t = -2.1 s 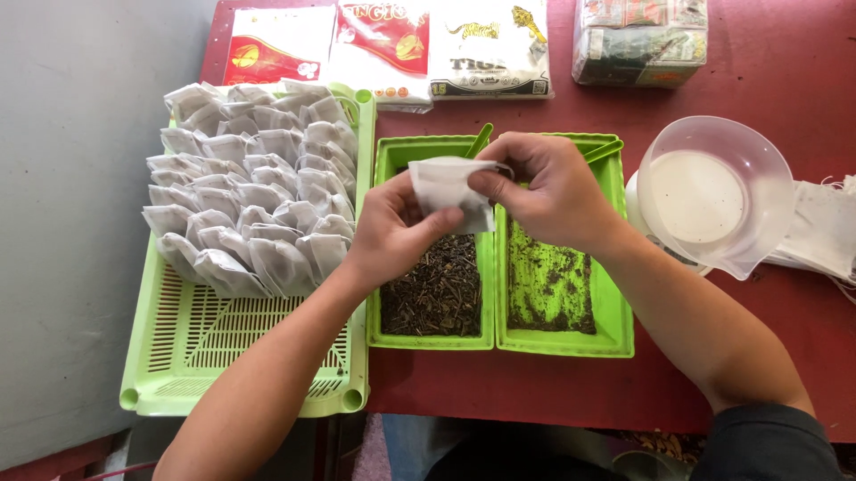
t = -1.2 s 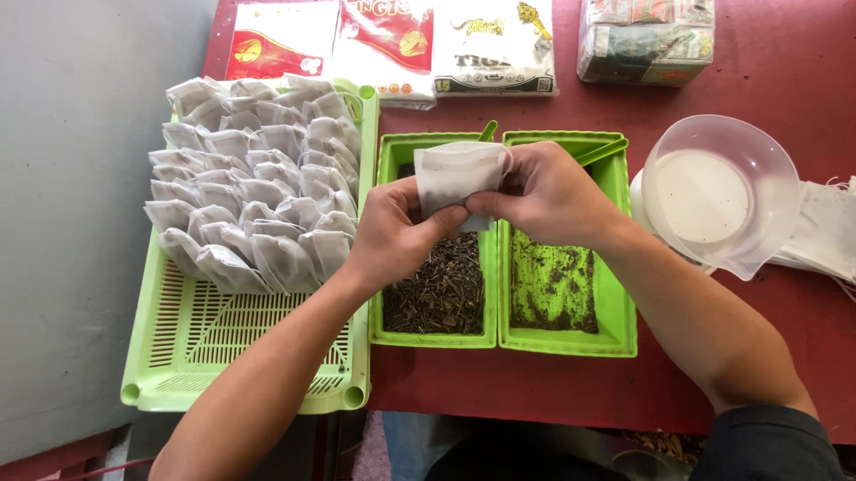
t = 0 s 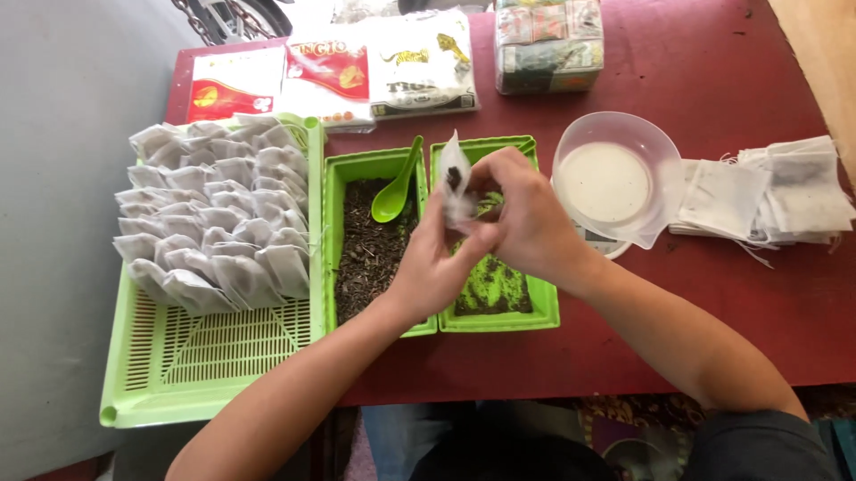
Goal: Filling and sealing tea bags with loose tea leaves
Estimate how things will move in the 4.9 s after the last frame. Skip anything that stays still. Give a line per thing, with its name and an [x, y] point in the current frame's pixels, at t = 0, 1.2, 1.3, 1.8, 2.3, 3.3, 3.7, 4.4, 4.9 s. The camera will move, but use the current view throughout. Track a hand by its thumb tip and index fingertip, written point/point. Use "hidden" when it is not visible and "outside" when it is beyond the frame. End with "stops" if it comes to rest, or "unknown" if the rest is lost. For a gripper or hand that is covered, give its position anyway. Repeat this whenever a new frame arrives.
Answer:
white filled drawstring tea bag: [455, 180] [627, 146] [635, 137] [621, 126] [597, 124] stops
left hand: [499, 228]/[483, 180] [625, 178]/[606, 169] [627, 165]/[604, 155] [599, 140]/[586, 133] [575, 132]/[567, 117] [544, 173]/[557, 152] [415, 225]/[426, 190] [413, 211]/[429, 192] [423, 213]/[437, 198]
right hand: [461, 223]/[472, 187] [625, 153]/[636, 145] [639, 142]/[648, 134] [637, 128]/[639, 123] [616, 116]/[627, 99] [550, 170]/[542, 154] [431, 225]/[426, 194] [430, 231]/[418, 203] [433, 239]/[425, 216]

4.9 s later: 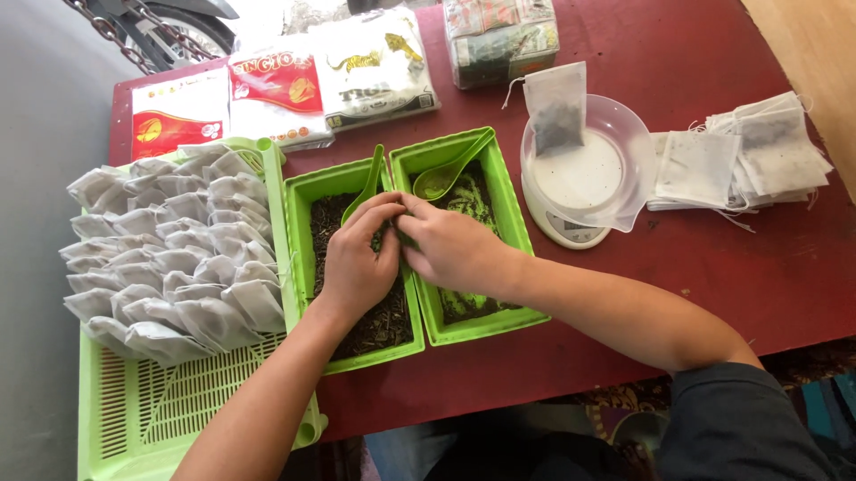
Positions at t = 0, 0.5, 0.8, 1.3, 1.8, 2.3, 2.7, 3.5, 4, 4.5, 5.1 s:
white filled drawstring tea bag: [556, 110] [556, 110] [556, 110] [556, 110] [556, 110] [573, 96] [577, 105] [500, 171] [362, 243] [364, 250] [360, 263]
left hand: [393, 225]/[405, 207] [396, 228]/[405, 212] [398, 230]/[406, 213] [398, 231]/[405, 212] [448, 204]/[463, 179] [564, 119]/[573, 92] [564, 107]/[580, 66] [484, 173]/[476, 164] [342, 229]/[349, 232] [335, 229]/[349, 237] [329, 236]/[338, 248]
right hand: [408, 250]/[397, 226] [409, 251]/[395, 225] [409, 239]/[394, 224] [403, 237]/[396, 225] [462, 206]/[446, 210] [592, 119]/[593, 114] [586, 113]/[587, 108] [531, 157]/[536, 160] [359, 238]/[356, 229] [350, 234]/[342, 232] [341, 240]/[330, 238]

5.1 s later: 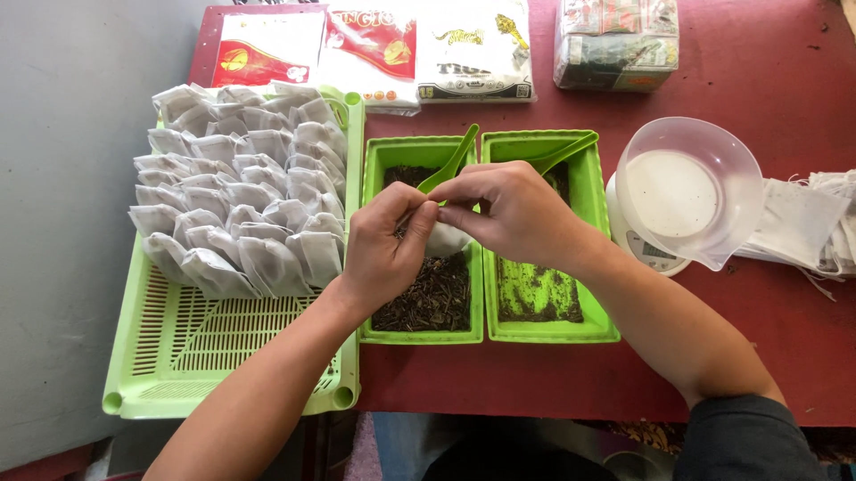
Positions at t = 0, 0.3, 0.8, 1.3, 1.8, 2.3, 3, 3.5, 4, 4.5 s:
white filled drawstring tea bag: [447, 237] [446, 236] [453, 233] [453, 216] [453, 222] [447, 227] [428, 219] [403, 233] [257, 267] [169, 296]
left hand: [428, 201]/[430, 216] [422, 200]/[425, 224] [404, 191]/[409, 217] [404, 179]/[413, 201] [456, 213]/[452, 206] [449, 201]/[449, 196] [449, 195]/[454, 201] [402, 197]/[409, 202] [243, 239]/[242, 238] [153, 293]/[163, 280]
right hand: [439, 208]/[429, 204] [445, 214]/[440, 221] [463, 212]/[468, 219] [469, 193]/[472, 205] [450, 202]/[447, 217] [457, 201]/[460, 203] [477, 200]/[483, 220] [401, 233]/[394, 194] [262, 243]/[253, 247] [170, 285]/[178, 279]

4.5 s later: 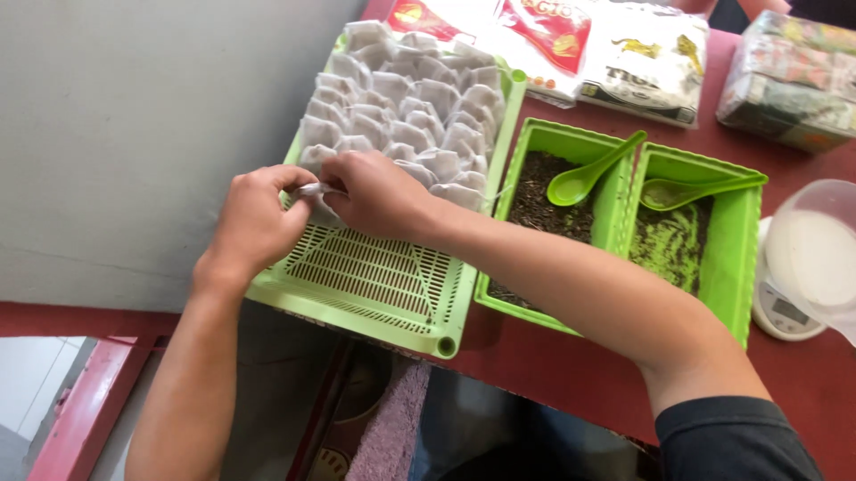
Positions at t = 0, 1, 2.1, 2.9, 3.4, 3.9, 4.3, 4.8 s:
left hand: [308, 196]/[318, 187] [318, 195]/[313, 197] [325, 218]/[321, 202] [397, 197]/[403, 188] [717, 209]/[707, 202] outside outside outside
right hand: [326, 193]/[333, 190] [324, 191]/[327, 199] [330, 208]/[334, 217] [429, 189]/[428, 192] [751, 210]/[748, 210] outside outside outside

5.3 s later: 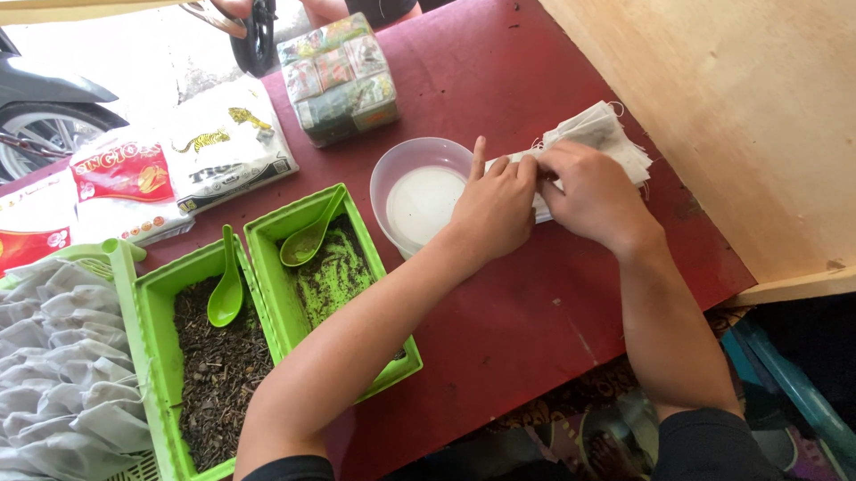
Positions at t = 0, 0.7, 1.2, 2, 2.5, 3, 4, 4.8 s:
white empty drawstring tea bag: [535, 180] [298, 293] [189, 360] [205, 356] [209, 362] [201, 360] [185, 369] [157, 345]
left hand: [528, 214]/[526, 182] [305, 273]/[290, 269] [186, 335]/[208, 351] [252, 363]/[190, 309] [243, 366]/[183, 307] [250, 355]/[215, 338] [231, 353]/[214, 339] [167, 328]/[166, 327]
right hand: [535, 181]/[536, 177] [302, 261]/[291, 282] [197, 351]/[207, 355] [215, 388]/[212, 367] [228, 396]/[226, 381] [220, 386]/[214, 384] [190, 377]/[180, 367] [243, 270]/[240, 269]

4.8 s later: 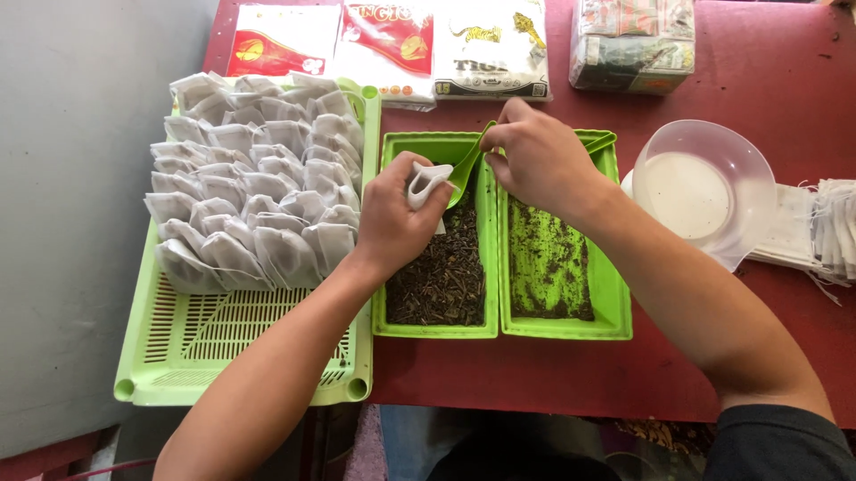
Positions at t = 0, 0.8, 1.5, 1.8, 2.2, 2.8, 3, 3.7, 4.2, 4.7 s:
white empty drawstring tea bag: [431, 188] [414, 177] [406, 172] [409, 175] [407, 177] [397, 175] [399, 174] [392, 168] stops
green plastic spoon: [465, 167] [458, 166] [441, 203] [441, 215] [429, 230] [445, 204] [456, 239] [440, 191] [435, 174] [426, 170]
left hand: [445, 178]/[437, 177] [429, 163]/[426, 164] [426, 160]/[420, 163] [429, 162]/[422, 166] [426, 165]/[419, 168] [421, 163]/[415, 165] [423, 163]/[418, 165] [414, 155]/[405, 159] [412, 156]/[404, 159] [403, 153]/[398, 156]
right hand: [493, 162]/[490, 160] [457, 170]/[463, 163] [453, 187]/[443, 189] [453, 188]/[444, 199] [439, 199]/[434, 212] [459, 174]/[455, 185] [466, 203]/[460, 216] [450, 162]/[448, 171] [441, 150]/[441, 151] [429, 166]/[431, 162]

